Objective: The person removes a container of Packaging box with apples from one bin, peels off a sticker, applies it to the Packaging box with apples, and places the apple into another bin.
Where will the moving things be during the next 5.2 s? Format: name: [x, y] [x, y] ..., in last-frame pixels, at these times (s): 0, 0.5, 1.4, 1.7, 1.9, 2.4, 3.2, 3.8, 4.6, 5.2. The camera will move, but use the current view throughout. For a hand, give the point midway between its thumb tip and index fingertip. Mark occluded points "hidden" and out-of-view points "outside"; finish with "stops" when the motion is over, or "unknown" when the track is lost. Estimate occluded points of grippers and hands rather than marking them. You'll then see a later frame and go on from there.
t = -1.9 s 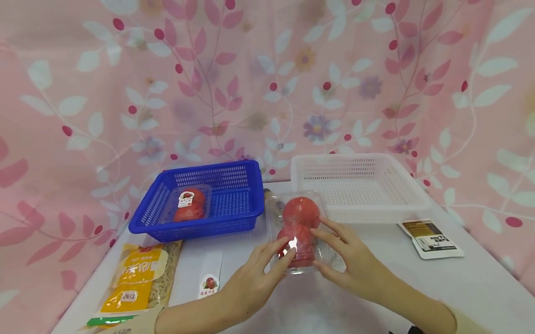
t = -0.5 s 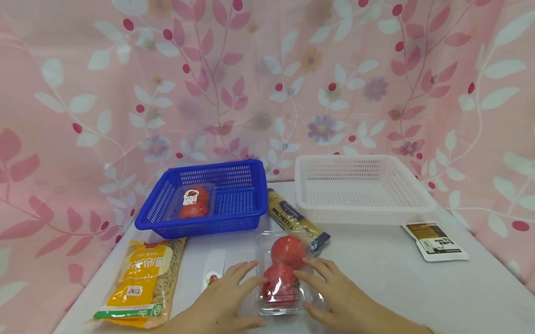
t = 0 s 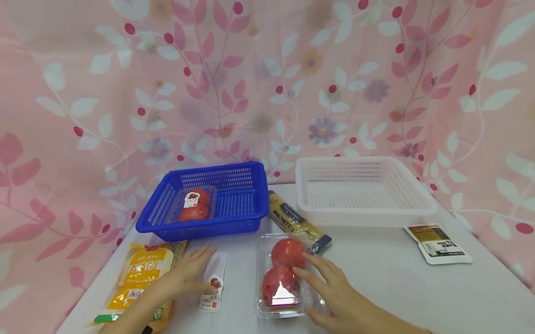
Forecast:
white fruit label sticker: [213, 292] [215, 291] [228, 271] [240, 252] [256, 246] [282, 245] [280, 254] [279, 254] [286, 268] [294, 256]
white sticker backing strip: [214, 280] [215, 280] [225, 272] [235, 251] [249, 245] [274, 244] [273, 247] [269, 223] [237, 237] [228, 292]
left hand: [215, 271] [218, 285] [230, 272] [241, 254] [258, 253] [286, 253] [287, 255] [276, 248] [235, 240] [228, 284]
right hand: [295, 293] [295, 294] [296, 296] [292, 282] [287, 266] [286, 245] [287, 250] [291, 257] [294, 262] [295, 243]

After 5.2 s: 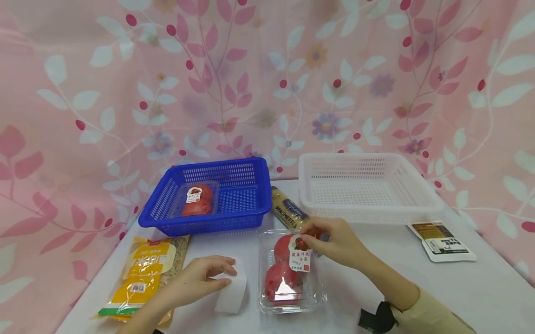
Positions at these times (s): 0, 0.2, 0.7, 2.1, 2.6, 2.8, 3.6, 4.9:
white fruit label sticker: [300, 253] [298, 251] [289, 257] [286, 262] [288, 255] [290, 254] [286, 260] [287, 261]
white sticker backing strip: [232, 289] [230, 291] [220, 285] [217, 278] stops
left hand: [231, 280] [231, 282] [220, 279] [281, 288] [281, 271] [288, 270] [272, 271] [278, 282]
right hand: [299, 240] [297, 238] [286, 244] [280, 262] [284, 288] [287, 295] [296, 296] [295, 279]

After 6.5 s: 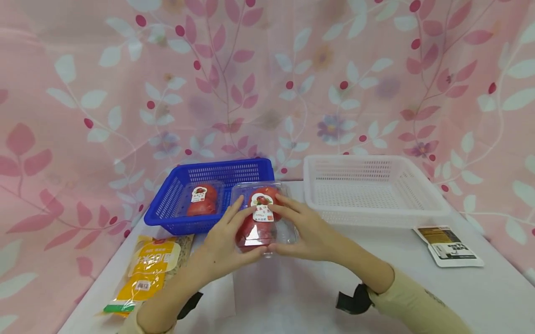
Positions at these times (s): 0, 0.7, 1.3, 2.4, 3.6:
clear plastic box of apples: [259, 219] [243, 184] [240, 182] [238, 192] [241, 197]
white fruit label sticker: [262, 208] [243, 172] [240, 169] [239, 185] [241, 191]
left hand: [261, 229] [237, 188] [234, 180] [235, 196] [237, 202]
right hand: [266, 229] [247, 187] [243, 178] [241, 198] [240, 203]

